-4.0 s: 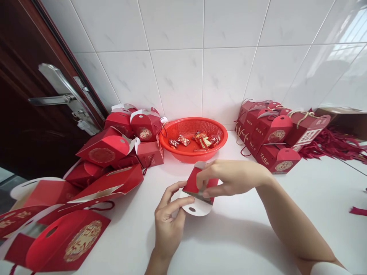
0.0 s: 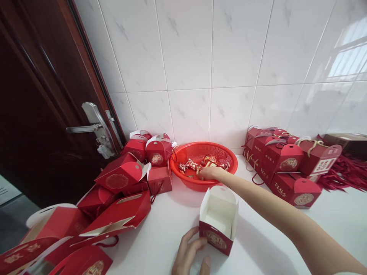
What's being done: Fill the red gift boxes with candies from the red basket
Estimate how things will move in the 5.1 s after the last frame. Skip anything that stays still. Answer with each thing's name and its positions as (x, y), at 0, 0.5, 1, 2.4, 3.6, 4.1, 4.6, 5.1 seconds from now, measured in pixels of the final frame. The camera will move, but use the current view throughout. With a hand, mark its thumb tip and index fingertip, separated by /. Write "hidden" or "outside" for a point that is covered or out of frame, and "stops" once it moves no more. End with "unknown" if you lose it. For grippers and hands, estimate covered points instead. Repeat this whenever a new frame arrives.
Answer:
red and yellow snack packet: hidden hidden (211, 167) (211, 191) (187, 177) (193, 181) (196, 183) (198, 159)
right hand: (203, 180)/(202, 182) (208, 161)/(210, 162) (211, 153)/(213, 151) (194, 166)/(211, 172) (217, 158)/(217, 156) (221, 180)/(217, 172) (218, 176)/(224, 174) (215, 154)/(222, 162)

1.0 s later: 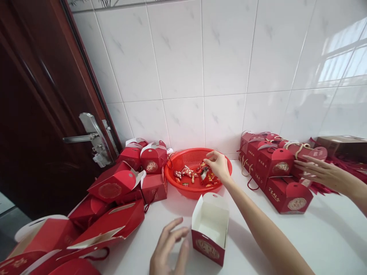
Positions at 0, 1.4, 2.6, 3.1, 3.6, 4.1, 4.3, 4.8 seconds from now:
red and yellow snack packet: (205, 173) (202, 197) (180, 184) (186, 187) (189, 190) (191, 165) (201, 160) (210, 160)
left hand: (185, 236)/(187, 233) (193, 193)/(197, 202) (177, 191)/(177, 191) (183, 193)/(182, 192) (186, 194)/(187, 196) (187, 165)/(190, 165) (200, 156)/(199, 158) (211, 158)/(208, 163)
right hand: (205, 158)/(207, 157) (184, 173)/(202, 178) (212, 164)/(212, 161) (217, 185)/(212, 178) (213, 182)/(218, 180) (209, 160)/(216, 167) (210, 163)/(220, 169) (213, 156)/(211, 163)

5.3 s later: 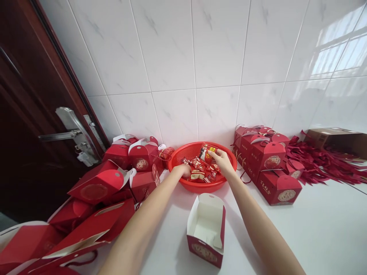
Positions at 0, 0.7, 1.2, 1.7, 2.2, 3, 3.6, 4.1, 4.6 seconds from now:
red gift box with gold emblem: (206, 231) (206, 231) (206, 231) (206, 231) (206, 231) (206, 231) (206, 231) (206, 231) (207, 240)
red and yellow snack packet: (209, 154) (216, 155) (216, 160) (218, 158) (226, 153) (231, 154) (220, 165) (210, 185) (205, 237)
small wrapped candies: hidden (188, 153) hidden hidden hidden (194, 165) (197, 177) (202, 238) hidden
right hand: (207, 150)/(206, 152) (213, 149)/(214, 152) (208, 156)/(210, 155) (211, 154)/(213, 155) (221, 148)/(222, 147) (222, 155)/(220, 152) (209, 173)/(212, 165) (200, 194)/(204, 187) (201, 220)/(197, 217)

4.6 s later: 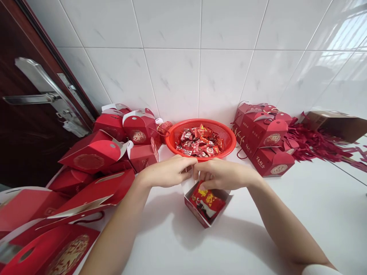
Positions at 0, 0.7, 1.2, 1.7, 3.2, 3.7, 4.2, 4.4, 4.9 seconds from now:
red gift box with gold emblem: (206, 202) (195, 196) (193, 197) (202, 195) (337, 138) (313, 138) (295, 139) (301, 137) (301, 137)
left hand: (194, 174)/(196, 179) (192, 199)/(190, 188) (191, 191)/(196, 180) (202, 189)/(193, 180) (206, 198)/(205, 186) (205, 197)/(204, 187) (204, 198)/(205, 187) (191, 162)/(193, 154) (147, 123)/(147, 114)
right hand: (203, 187)/(198, 185) (209, 186)/(209, 174) (209, 196)/(202, 188) (209, 193)/(207, 180) (332, 130)/(345, 126) unknown

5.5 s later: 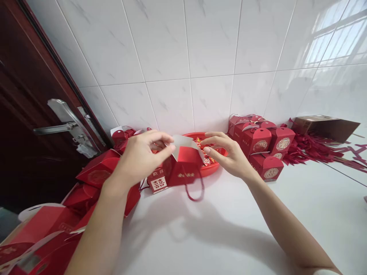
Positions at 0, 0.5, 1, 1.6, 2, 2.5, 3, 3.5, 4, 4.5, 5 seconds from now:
red gift box with cord handle: (185, 164) (199, 196) (198, 199) (202, 199) stops
handful of red and white wrapped candies: hidden hidden hidden hidden hidden (199, 151) (205, 141) (207, 146) stops
left hand: (174, 145)/(173, 145) (186, 180)/(189, 185) (192, 181)/(183, 189) (188, 203)/(192, 188) (197, 155)/(193, 158) (200, 153)/(199, 154) (198, 153)/(198, 141) (201, 152)/(203, 149) (201, 161)/(205, 162) (193, 148)/(199, 147) (196, 147)/(199, 141)
right hand: (204, 148)/(200, 147) (209, 187)/(198, 186) (212, 196)/(205, 186) (220, 196)/(214, 180) (209, 168)/(206, 162) (203, 151)/(203, 148) (201, 140)/(200, 142) (200, 142)/(202, 143) (206, 141)/(210, 139) unknown

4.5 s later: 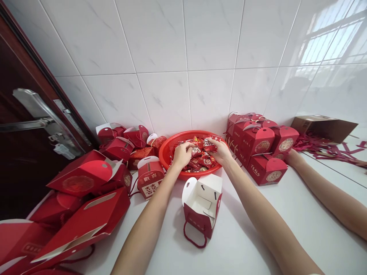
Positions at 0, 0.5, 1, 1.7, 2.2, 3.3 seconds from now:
handful of red and white wrapped candies: (209, 144) (208, 145) (212, 143) (214, 142) (213, 142) (208, 163)
left hand: (191, 149)/(197, 148) (194, 147)/(197, 142) (197, 160)/(203, 158) (195, 156)/(200, 156) (196, 166)/(203, 162) (188, 193)/(189, 193)

